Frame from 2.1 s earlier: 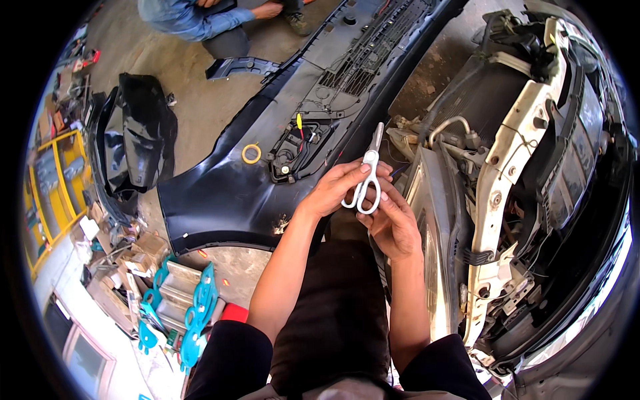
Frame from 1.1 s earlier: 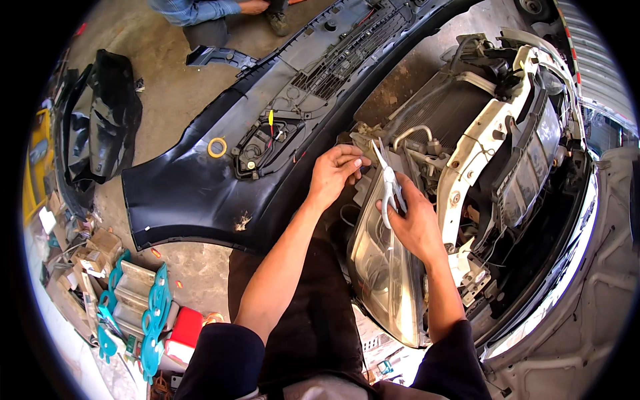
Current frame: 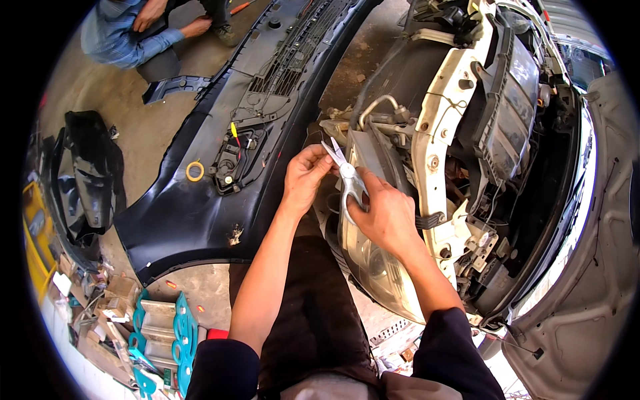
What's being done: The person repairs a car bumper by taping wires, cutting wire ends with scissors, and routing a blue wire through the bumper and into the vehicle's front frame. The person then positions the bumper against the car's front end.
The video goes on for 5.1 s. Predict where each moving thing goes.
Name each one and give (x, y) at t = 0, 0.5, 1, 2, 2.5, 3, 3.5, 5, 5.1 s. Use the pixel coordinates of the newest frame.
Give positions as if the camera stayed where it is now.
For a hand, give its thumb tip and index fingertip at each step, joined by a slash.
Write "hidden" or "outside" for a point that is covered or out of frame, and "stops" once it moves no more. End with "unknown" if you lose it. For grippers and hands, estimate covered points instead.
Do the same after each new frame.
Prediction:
white-handled scissors: (348, 177) (349, 177) (354, 180) (370, 175) (364, 175) (370, 175) (375, 174) (327, 223) (327, 224)
thin blue wire: (329, 158) (330, 158) (334, 158) (351, 153) (350, 152) (357, 151) (357, 150) (309, 150) (309, 150)
left hand: (329, 154)/(335, 153) (333, 156)/(339, 155) (338, 156)/(343, 160) (349, 152)/(350, 155) (352, 150)/(352, 150) (357, 151)/(355, 153) (358, 151)/(357, 152) (279, 159)/(281, 154) (285, 163)/(288, 157)
right hand: (353, 199)/(363, 173) (352, 201)/(364, 176) (360, 200)/(366, 172) (373, 190)/(376, 175) (366, 193)/(376, 174) (375, 189)/(371, 178) (380, 184)/(368, 179) (318, 235)/(320, 226) (317, 237)/(319, 227)

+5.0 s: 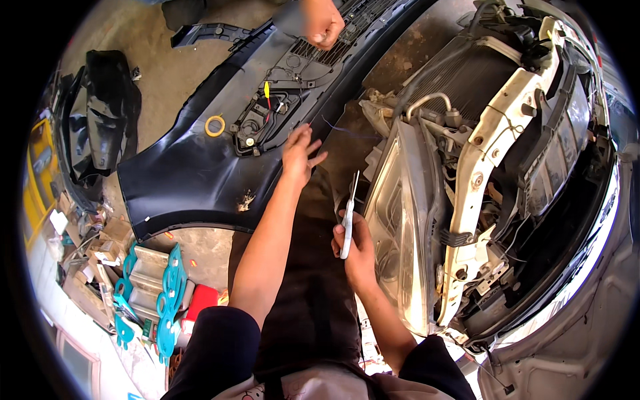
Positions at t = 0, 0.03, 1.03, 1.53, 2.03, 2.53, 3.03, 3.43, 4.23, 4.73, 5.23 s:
white-handled scissors: (349, 214) (348, 215) (377, 210) (421, 163) (414, 159) (414, 169) (412, 170) (411, 170) (411, 170) (490, 181) (424, 184)
thin blue wire: (343, 130) (343, 130) (358, 118) (380, 134) (375, 139) (357, 114) (363, 102) (365, 98) (366, 99) (375, 110) (390, 143)
left hand: (310, 132)/(313, 126) (315, 138)/(319, 131) (342, 93)/(350, 100) (402, 128)/(407, 134) (397, 133)/(400, 136) (369, 97)/(378, 99) (368, 83)/(382, 88) (376, 81)/(385, 82) (378, 80)/(384, 78) (380, 104)/(387, 111) (411, 144)/(409, 145)
right hand: (337, 225)/(340, 215) (336, 226)/(339, 216) (355, 230)/(370, 198) (416, 187)/(434, 162) (411, 182)/(428, 160) (407, 191)/(422, 169) (406, 191)/(419, 168) (405, 194)/(419, 169) (405, 195)/(418, 169) (472, 197)/(491, 189) (419, 207)/(437, 187)

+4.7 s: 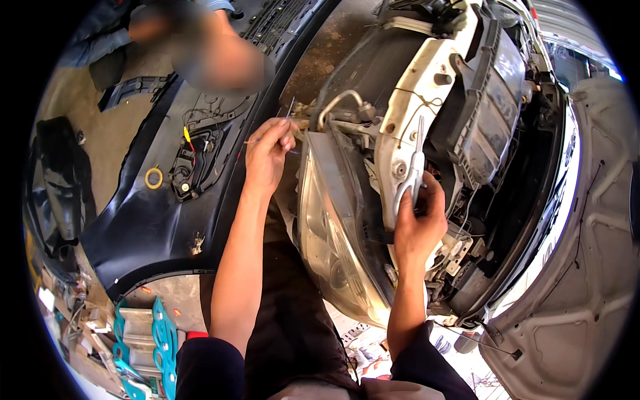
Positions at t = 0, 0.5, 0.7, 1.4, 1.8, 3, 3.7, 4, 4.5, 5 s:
white-handled scissors: (416, 168) (344, 190) (344, 186) (366, 182) (434, 161) (489, 128) (480, 133) stops
thin blue wire: (280, 130) (301, 158) (304, 159) (309, 157) (290, 158) (277, 165) (244, 157) (249, 163) (246, 162) (256, 152)
left hand: (284, 122)/(293, 126) (321, 154)/(322, 154) (326, 153)/(326, 153) (333, 152)/(338, 142) (316, 146)/(321, 134) (297, 146)/(303, 146) (237, 153)/(248, 150) (216, 166)/(218, 168) (229, 156)/(236, 158) (246, 151)/(251, 147)
right hand: (400, 190)/(420, 175) (343, 214)/(360, 189) (343, 210)/(357, 186) (359, 193)/(357, 184) (418, 177)/(433, 162) (483, 136)/(492, 130) (250, 165)/(253, 159) (256, 166)/(257, 167) (250, 166)/(252, 166) (256, 161)/(257, 165)

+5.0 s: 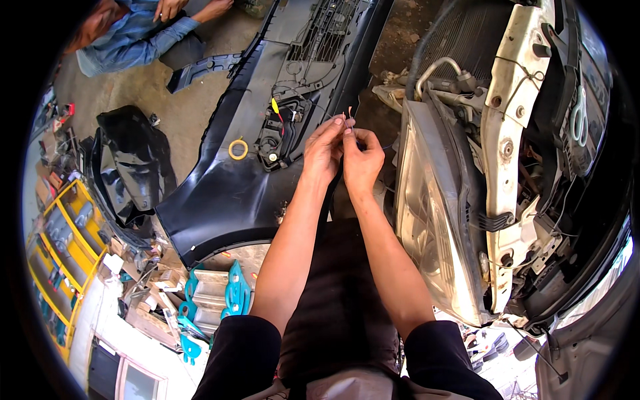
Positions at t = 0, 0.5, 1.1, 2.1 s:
thin blue wire: (349, 122) (361, 127) (346, 126) (333, 134)
left hand: (338, 120)/(343, 116) (338, 122)/(341, 118) (334, 126)/(336, 122) (331, 138)/(333, 128)
right hand: (349, 131)/(350, 135) (355, 131)/(356, 135) (358, 111)/(362, 98) (340, 142)/(340, 133)

